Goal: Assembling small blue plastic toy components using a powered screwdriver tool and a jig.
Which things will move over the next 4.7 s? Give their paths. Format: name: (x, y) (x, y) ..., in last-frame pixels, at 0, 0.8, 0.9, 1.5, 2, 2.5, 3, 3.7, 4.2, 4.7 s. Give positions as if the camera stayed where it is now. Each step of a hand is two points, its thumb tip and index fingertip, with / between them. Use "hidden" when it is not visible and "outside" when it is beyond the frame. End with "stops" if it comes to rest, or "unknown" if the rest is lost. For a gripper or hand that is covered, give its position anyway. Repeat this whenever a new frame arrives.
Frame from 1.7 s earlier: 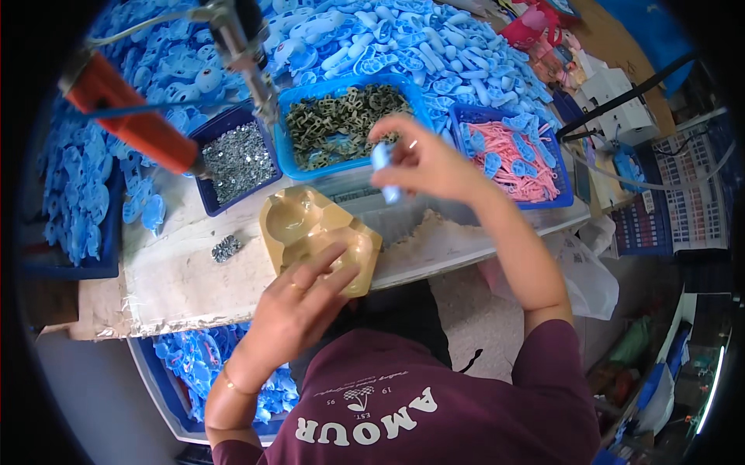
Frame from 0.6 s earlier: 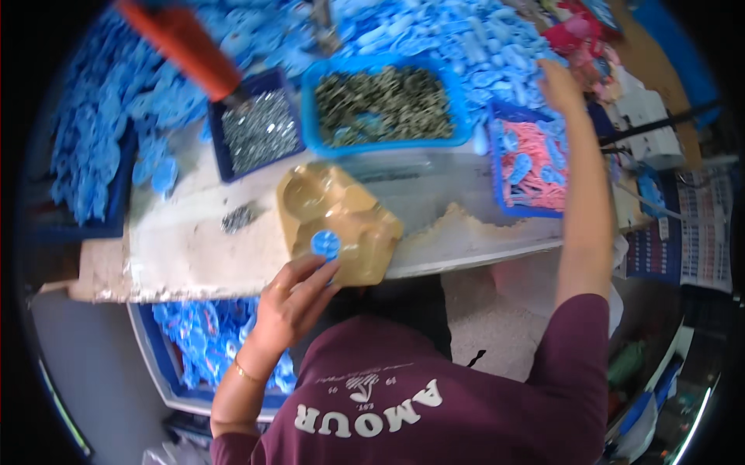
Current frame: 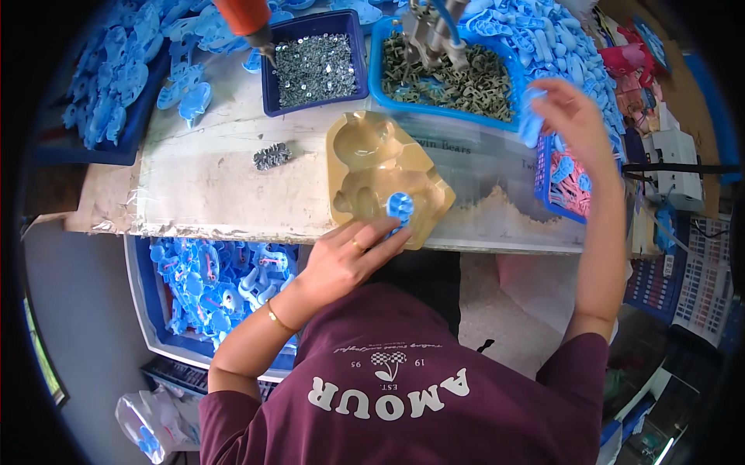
small blue plastic toy leg: (399, 210) (412, 228) stops
small blue plastic toy leg: (531, 117) (372, 210) (365, 213) (370, 222) stops
blue animal-shaped toy body shell: (187, 91) (187, 91) (187, 91) (263, 185) (392, 171) (388, 175) (390, 174) (384, 175) stops
left hand: (389, 250)/(408, 230) (263, 168)/(260, 148) (218, 126)/(207, 104) (206, 216)/(216, 204) (322, 187)/(305, 132) (391, 227)/(396, 168) (407, 219)/(414, 170) (402, 220)/(410, 173) unknown
right hand: (534, 104)/(527, 88) (381, 189)/(383, 171) (375, 190)/(376, 174) (346, 209)/(339, 154) (438, 214)/(428, 202) (435, 223)/(437, 177) (432, 219)/(434, 179) (422, 62)/(427, 60) (422, 83)/(423, 79) (457, 85)/(452, 84)

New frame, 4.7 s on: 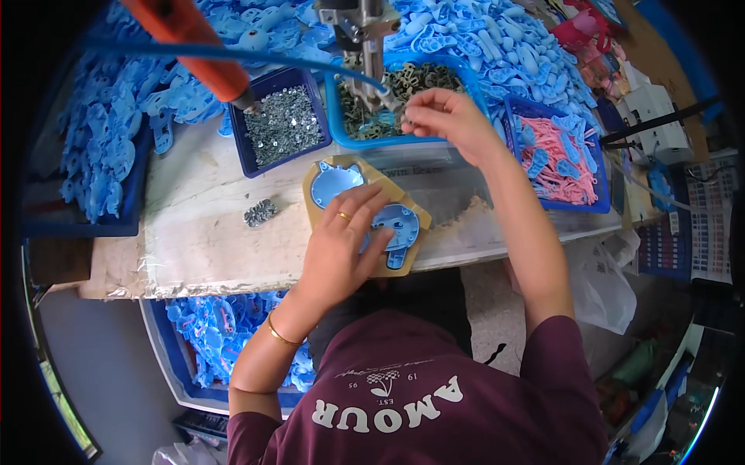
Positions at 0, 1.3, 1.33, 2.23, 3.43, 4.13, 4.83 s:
small dark metal clip: (409, 121) (366, 203) (366, 204) (347, 228) hidden hidden (333, 237)
thin pink plastic lever: hidden (510, 125) (492, 134) (378, 220) (367, 226) (379, 223) (392, 223)
orange electric screwdriver: (190, 41) (190, 41) (190, 41) (190, 41) (190, 41) (190, 41) (277, 43)
left hand: (387, 235)/(384, 196) (351, 198)/(361, 199) (353, 198)/(361, 200) (347, 212)/(361, 211) (354, 254)/(356, 234) (355, 254)/(353, 233) (292, 135)/(288, 128)
right hand: (408, 111)/(405, 111) (513, 139)/(511, 135) (498, 145)/(496, 141) (379, 231)/(371, 217) (371, 230)/(371, 223) (398, 226)/(400, 222) (224, 72)/(238, 31)

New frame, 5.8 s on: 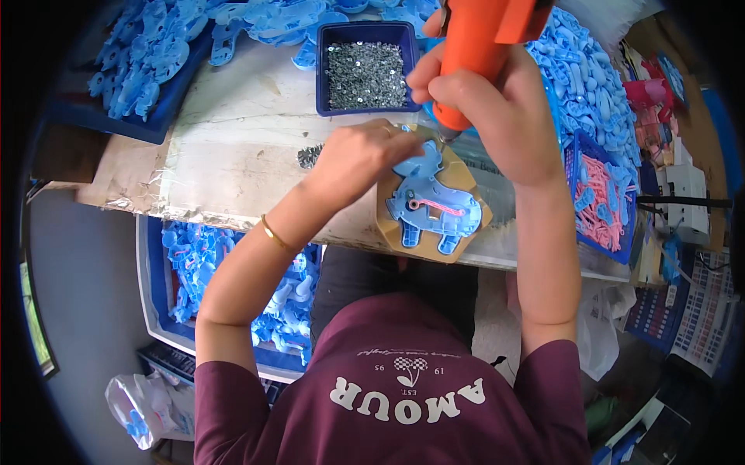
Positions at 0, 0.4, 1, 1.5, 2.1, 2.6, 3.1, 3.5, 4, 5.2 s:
orange electric screwdriver: (485, 41) (555, 88) (549, 110) (545, 124) (544, 129) (501, 69) outside stops
black and silver screwdriver with blue hose: hidden hidden hidden hidden hidden hidden (541, 36) (483, 159) (513, 129) (563, 38)
left hand: (410, 154)/(412, 143) (451, 205)/(443, 190) (453, 223)/(451, 195) (442, 232)/(450, 207) (445, 230)/(445, 208) (424, 220)/(429, 200) (414, 242)/(430, 215) (418, 243)/(421, 210) (418, 235)/(425, 209) (454, 226)/(476, 184)
right hand: (433, 75)/(428, 32) (456, 143)/(454, 98) (480, 156)/(474, 119) (480, 162)/(479, 130) (478, 166)/(479, 144) (473, 129)/(474, 72) unknown

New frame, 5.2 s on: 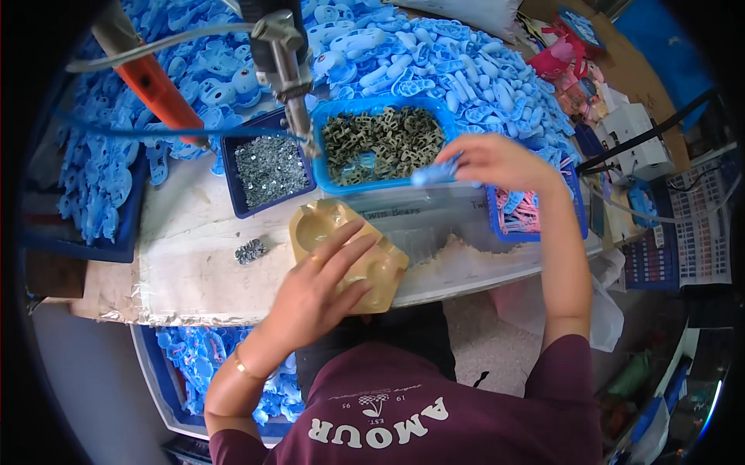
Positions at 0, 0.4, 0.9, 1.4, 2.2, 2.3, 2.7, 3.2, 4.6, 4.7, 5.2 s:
small blue plastic toy leg: (436, 173) (404, 250) (373, 277) (373, 272) (374, 297) (374, 297) (374, 297) (374, 297) hidden hidden hidden
small blue plastic toy leg: hidden hidden hidden (370, 220) (344, 284) (344, 284) hidden hidden hidden hidden hidden
blue animal-shaped toy body shell: hidden hidden hidden hidden (185, 159) (190, 166) (327, 260) (349, 256) stops
small dark metal clip: hidden hidden hidden hidden hidden hidden hidden hidden (365, 181) (357, 233) (376, 262)
left hand: (366, 283)/(370, 241) (403, 278)/(403, 243) (375, 312)/(383, 299) (380, 318)/(384, 302) (195, 188)/(194, 174) (200, 204)/(200, 189) (329, 316)/(345, 287) (361, 294)/(352, 249) (367, 281)/(351, 233) (364, 269)/(347, 223) (368, 267)/(372, 252)
right hand: (460, 179)/(440, 164) (424, 247)/(396, 237) (465, 67)/(454, 56) (387, 231)/(387, 213) (365, 289)/(365, 283) (369, 286)/(369, 280) (398, 239)/(398, 230) (394, 287)/(383, 245) (375, 183)/(366, 180) (368, 229)/(359, 224) (524, 170)/(521, 162)

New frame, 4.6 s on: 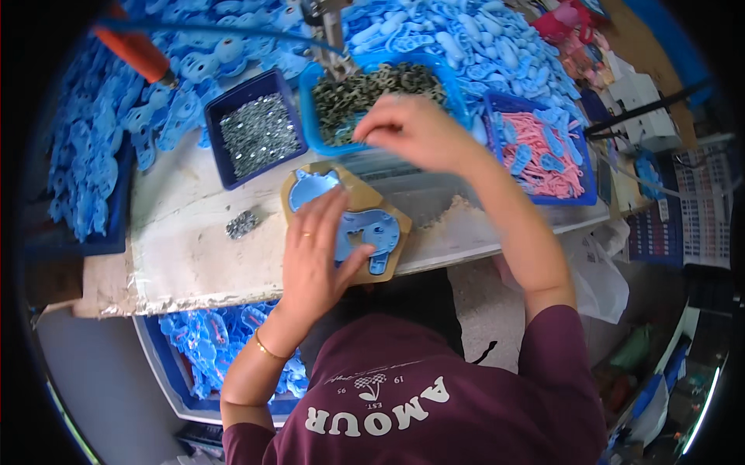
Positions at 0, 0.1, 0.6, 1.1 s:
small dark metal clip: (361, 139) (354, 196) (376, 227) (376, 228)
left hand: (367, 248)/(347, 197) (364, 234)/(342, 185) (368, 233)/(371, 216) (364, 233)/(368, 219)
right hand: (371, 141)/(361, 139) (366, 191)/(355, 185) (530, 130)/(526, 122) (547, 135)/(549, 132)

